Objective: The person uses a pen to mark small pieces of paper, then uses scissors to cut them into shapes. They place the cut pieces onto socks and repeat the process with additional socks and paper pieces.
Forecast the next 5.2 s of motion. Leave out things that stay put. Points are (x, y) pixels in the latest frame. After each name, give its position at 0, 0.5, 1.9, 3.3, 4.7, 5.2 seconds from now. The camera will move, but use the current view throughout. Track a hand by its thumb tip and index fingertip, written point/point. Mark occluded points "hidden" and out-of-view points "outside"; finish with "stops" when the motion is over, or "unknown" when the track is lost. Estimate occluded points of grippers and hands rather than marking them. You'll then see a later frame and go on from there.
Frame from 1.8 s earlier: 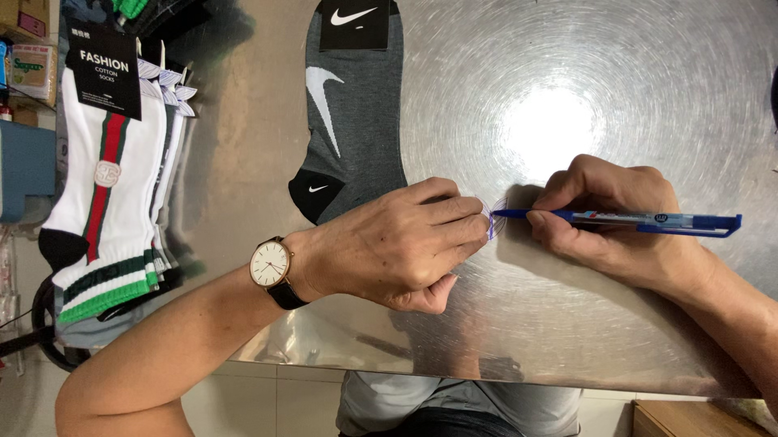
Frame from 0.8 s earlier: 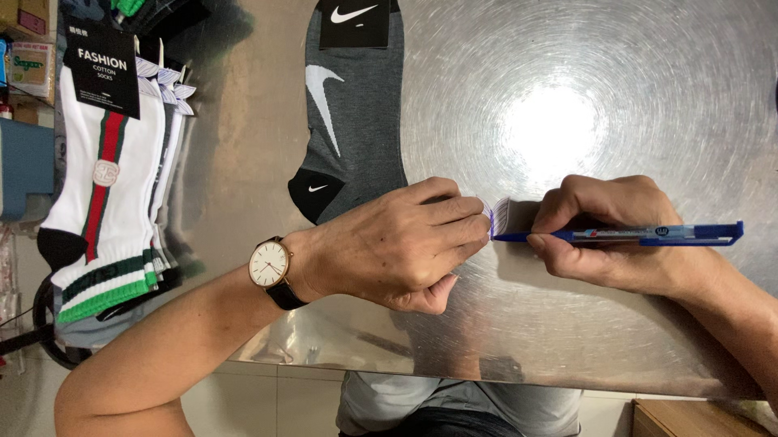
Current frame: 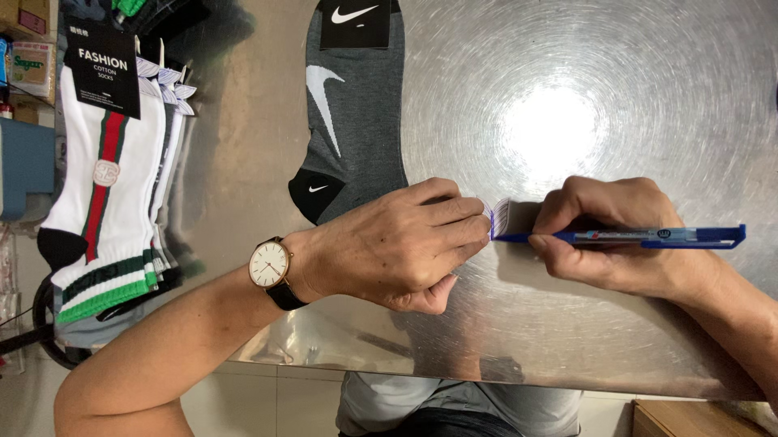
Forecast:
blue ballpoint pen: (620, 238) (650, 158) outside stops
pen-marked paper leaf cutout: (498, 218) (500, 220) (456, 10) outside outside hidden
grey Nike socks with red cuff band: (354, 121) (354, 121) (395, 120) (396, 125) stops
left hand: (447, 266)/(466, 245) (452, 264)/(475, 240) (400, 52)/(383, 55) (377, 20)/(372, 55) (381, 30)/(371, 61) (404, 47)/(391, 50)
right hand: (540, 253)/(555, 246) (611, 133)/(609, 116) (477, 9)/(470, 0) (435, 26)/(432, 13) (430, 22)/(422, 16) outside

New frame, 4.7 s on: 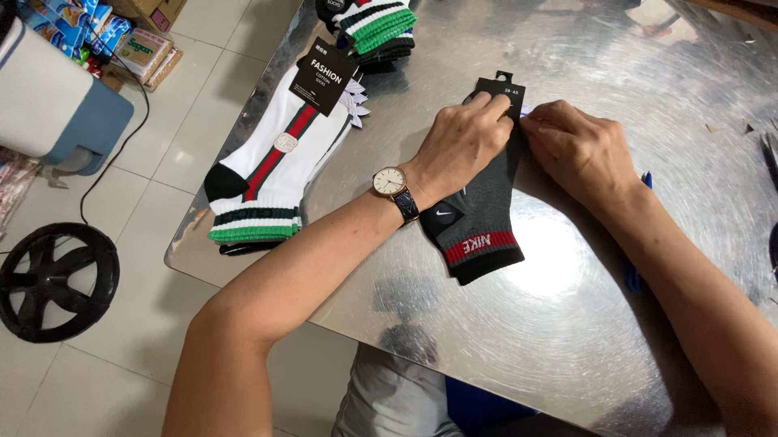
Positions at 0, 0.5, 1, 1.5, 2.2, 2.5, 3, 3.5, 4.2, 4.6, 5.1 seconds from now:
grey Nike socks with red cuff band: (486, 191) (483, 192) (484, 174) (296, 94) (297, 121) stops
black Nike socks with orange cuff band: hidden hidden hidden hidden hidden hidden hidden outside outside (498, 183) (486, 175)
left hand: (493, 125)/(480, 142) (508, 138)/(497, 138) (505, 127)/(489, 89) (260, 167)/(266, 151) (213, 174)/(198, 154) (370, 245)/(372, 219) (565, 288)/(556, 277) (558, 284)/(559, 273) (551, 133)/(550, 127) (506, 104)/(505, 91) (507, 156)/(522, 120)
right hand: (529, 129)/(524, 124) (523, 108)/(538, 93) (534, 97)/(557, 80) (381, 20)/(391, 3) (733, 75)/(745, 74) outside outside outside outside (619, 209)/(626, 169) outside

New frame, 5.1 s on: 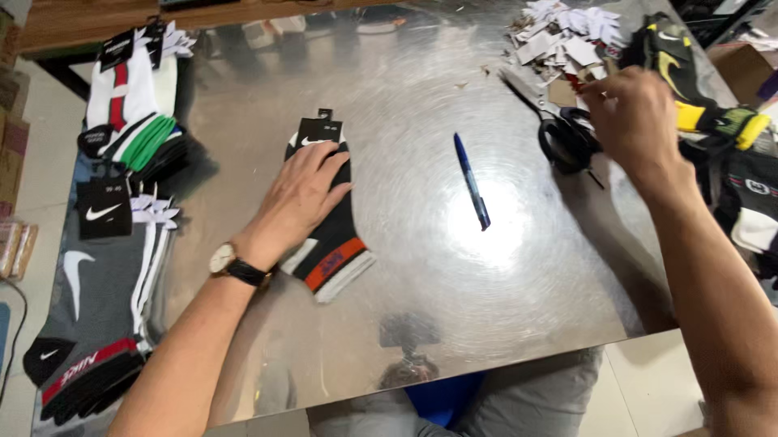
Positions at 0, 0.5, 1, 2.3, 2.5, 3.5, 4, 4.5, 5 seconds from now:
black Nike socks with orange cuff band: (331, 218) (326, 215) (326, 216) (308, 204) stops
small square piece of paper: hidden (597, 161) hidden (444, 224) (442, 225) (444, 229) (445, 229) stops
stack of black Gucci socks: (746, 200) (746, 200) (746, 200) (724, 212) (732, 213) outside (682, 95) (674, 83) (689, 67)
left hand: (347, 189)/(342, 154) (340, 184)/(336, 152) (339, 183)/(341, 152) (448, 232)/(452, 232) (446, 231)/(450, 232) (447, 235)/(450, 237) (448, 236)/(451, 238) (452, 238)/(454, 240) (454, 238)/(457, 238)
right hand: (584, 95)/(582, 95) (604, 143)/(603, 143) (536, 163)/(543, 151) (707, 205)/(731, 216) (713, 209)/(723, 212) outside (721, 50)/(724, 68) (672, 151)/(686, 87) (607, 102)/(622, 70)

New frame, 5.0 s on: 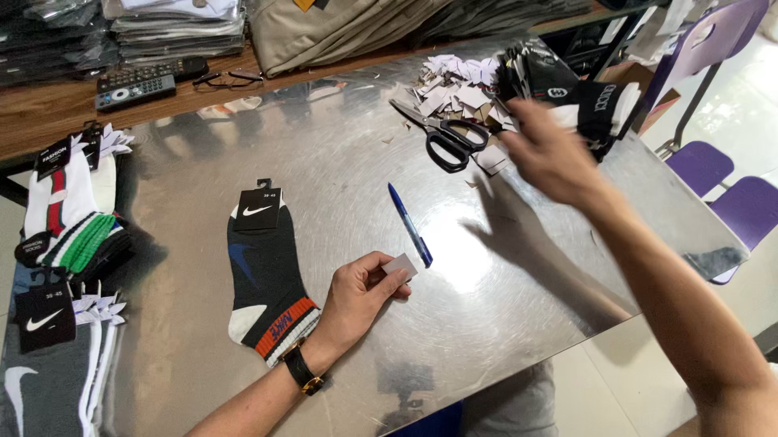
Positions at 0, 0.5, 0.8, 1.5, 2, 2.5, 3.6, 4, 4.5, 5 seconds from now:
blue ballpoint pen: (410, 225) (410, 225) (410, 225) (410, 225) (410, 225) (410, 225) (410, 225) (447, 218) (432, 165) (432, 165)
small square piece of paper: (401, 268) (402, 269) (403, 267) (401, 267) (396, 256) (367, 235) (346, 215) (345, 207) (353, 210) (354, 209)
left hand: (405, 276)/(409, 275) (407, 276)/(411, 277) (407, 276)/(412, 276) (408, 275)/(411, 277) (394, 264)/(402, 253) (367, 246)/(360, 228) (343, 224)/(344, 210) (337, 213)/(341, 205) (347, 211)/(354, 207) (350, 214)/(355, 213)
right hand: (515, 135)/(522, 106) (469, 105)/(468, 100) (485, 167)/(486, 162) (375, 169)/(381, 148) (448, 205)/(439, 192) (379, 232)/(373, 228) (361, 220)/(349, 208) (422, 194)/(426, 168) (358, 206)/(355, 206) (388, 184)/(370, 179)

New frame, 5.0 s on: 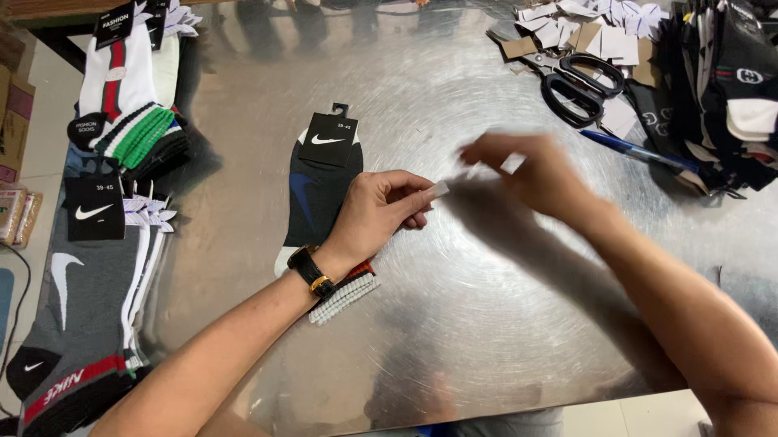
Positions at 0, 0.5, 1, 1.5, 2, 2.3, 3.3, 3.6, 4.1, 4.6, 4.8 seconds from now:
small square piece of paper: (438, 189) (437, 185) (430, 182) (412, 159) (408, 153) (410, 153) (411, 157) (418, 159) (428, 168) stops
black-handled scissors: (564, 76) (559, 89) (600, 62) (473, 198) (440, 221) (441, 217) (449, 214) (457, 210) (447, 211) stops
left hand: (432, 195)/(436, 194) (432, 188)/(433, 189) (427, 184)/(430, 180) (407, 164)/(411, 154) (403, 159)/(403, 147) (404, 162)/(405, 148) (406, 161)/(409, 147) (408, 165)/(416, 150) (419, 173)/(425, 162) stops
right hand: (482, 167)/(461, 157) (576, 108)/(587, 101) (607, 87)/(626, 54) (496, 225)/(442, 201) (444, 263)/(425, 225) (439, 256)/(429, 227) (442, 234)/(439, 231) (468, 239)/(429, 213) (444, 246)/(423, 216) (449, 246)/(427, 224) (452, 244)/(430, 226)

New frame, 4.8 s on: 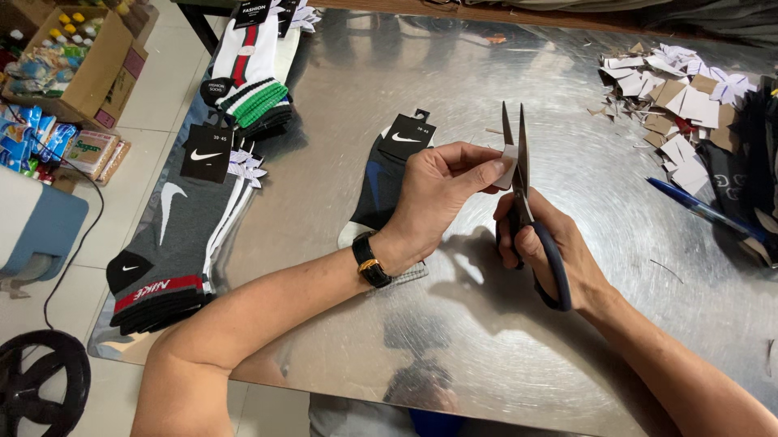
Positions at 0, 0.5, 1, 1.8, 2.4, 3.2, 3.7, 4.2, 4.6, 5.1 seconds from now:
small square piece of paper: (506, 166) (502, 167) (494, 166) (506, 163) (507, 164) (498, 167) (489, 167) (515, 204) (518, 194) (500, 150)
black-handled scissors: (524, 204) (527, 204) (532, 204) (524, 207) (527, 209) (531, 209) (535, 209) (564, 172) (582, 162) (530, 208)
left hand: (498, 168)/(506, 161) (493, 166)/(503, 158) (490, 160)/(496, 156) (494, 167)/(501, 157) (494, 167)/(501, 158) (490, 163)/(496, 160) (486, 163)/(488, 159) (511, 222)/(519, 215) (510, 208)/(510, 188) (488, 163)/(497, 152)
right hand: (526, 234)/(498, 222) (531, 232)/(506, 230) (527, 221)/(517, 228) (531, 238)/(494, 217) (535, 237)/(505, 233) (533, 233)/(517, 236) (531, 230)/(526, 236) (530, 203)/(527, 179) (530, 191)/(543, 168) (534, 235)/(494, 213)

